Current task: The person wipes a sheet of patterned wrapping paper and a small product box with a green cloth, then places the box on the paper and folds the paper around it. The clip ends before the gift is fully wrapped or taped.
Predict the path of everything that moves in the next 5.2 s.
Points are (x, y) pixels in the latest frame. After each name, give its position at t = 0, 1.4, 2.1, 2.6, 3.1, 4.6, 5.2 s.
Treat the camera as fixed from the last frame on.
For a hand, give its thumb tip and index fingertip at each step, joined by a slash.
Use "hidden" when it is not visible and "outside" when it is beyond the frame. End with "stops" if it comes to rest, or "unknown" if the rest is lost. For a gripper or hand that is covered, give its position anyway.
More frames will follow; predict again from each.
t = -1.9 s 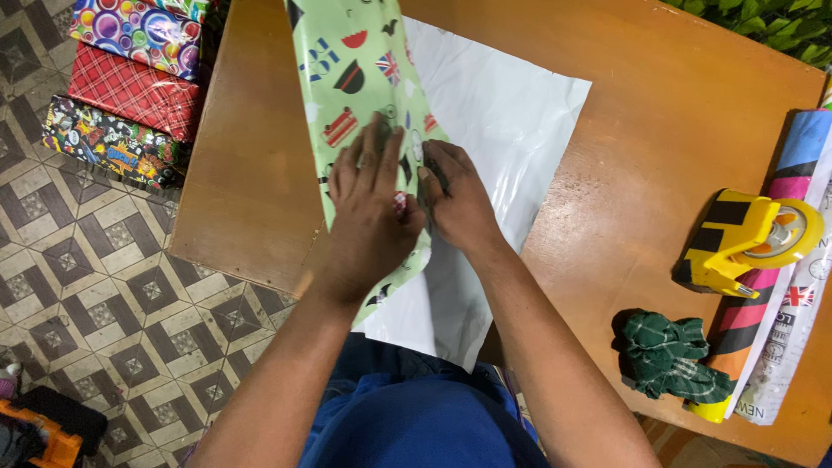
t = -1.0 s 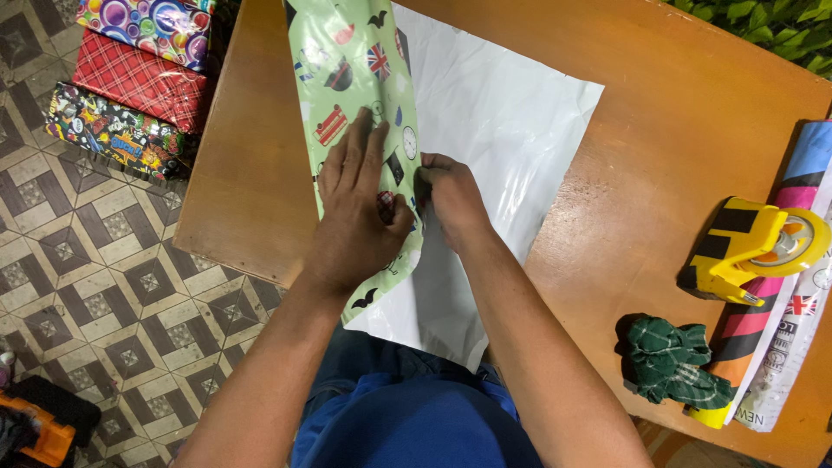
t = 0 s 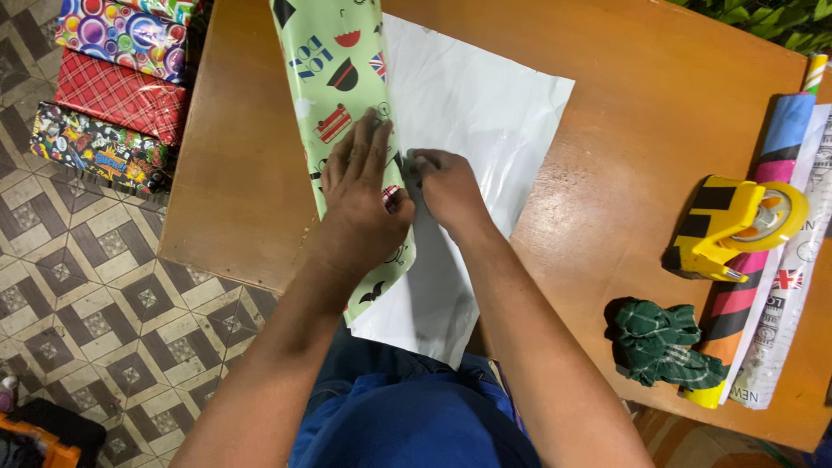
green London-patterned wrapping paper: (403, 140) (402, 146) (396, 146) (390, 150) (397, 148) (422, 154) (464, 168)
left hand: (397, 198)/(384, 123) (411, 191)/(383, 115) (311, 194)/(332, 177) (300, 178)/(307, 163) (346, 167)/(344, 139) (378, 188)/(389, 170) (485, 198)/(414, 171)
right hand: (423, 159)/(410, 158) (419, 146)/(395, 161) (387, 161)/(387, 169) (384, 165)/(387, 171) (418, 155)/(407, 157) (453, 168)/(444, 172) (513, 168)/(500, 172)

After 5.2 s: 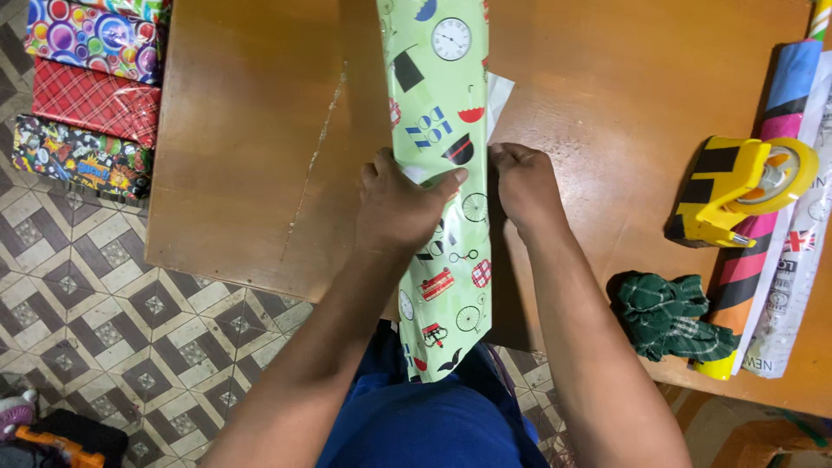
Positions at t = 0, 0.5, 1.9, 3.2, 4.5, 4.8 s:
green London-patterned wrapping paper: (441, 149) (437, 149) (376, 157) (372, 179) (387, 219) (388, 219)
left hand: (463, 178)/(390, 157) (413, 180)/(404, 167) (321, 313)/(314, 273) (420, 266)/(423, 216) (360, 273)/(362, 208) (378, 273)/(364, 202)
right hand: (491, 145)/(480, 151) (462, 205)/(477, 184) (430, 261)/(449, 162) (399, 133)/(399, 126) (386, 263)/(381, 236) (528, 278)/(551, 245)

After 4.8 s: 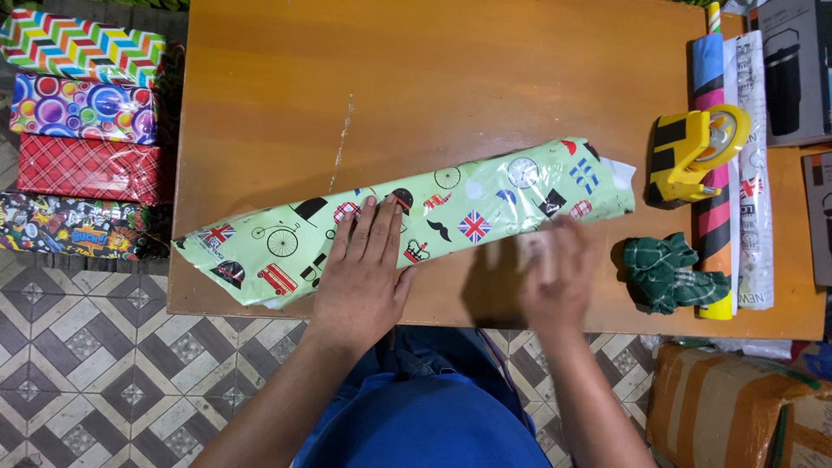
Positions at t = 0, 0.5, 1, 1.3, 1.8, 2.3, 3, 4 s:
green London-patterned wrapping paper: (413, 221) (408, 221) (402, 216) (407, 207) (405, 198) (399, 199) (403, 153) (435, 147)
left hand: (412, 271)/(391, 209) (417, 252)/(395, 200) (374, 226)/(369, 202) (371, 198)/(368, 188) (409, 215)/(396, 202) (426, 223)/(414, 211) (283, 233)/(261, 207) (384, 248)/(372, 211)
right hand: (538, 254)/(552, 220) (567, 236)/(580, 233) (439, 230)/(450, 229) (438, 209)/(446, 210) (438, 208)/(431, 206) (449, 205)/(455, 200) (445, 170)/(496, 96) (553, 148)/(548, 120)

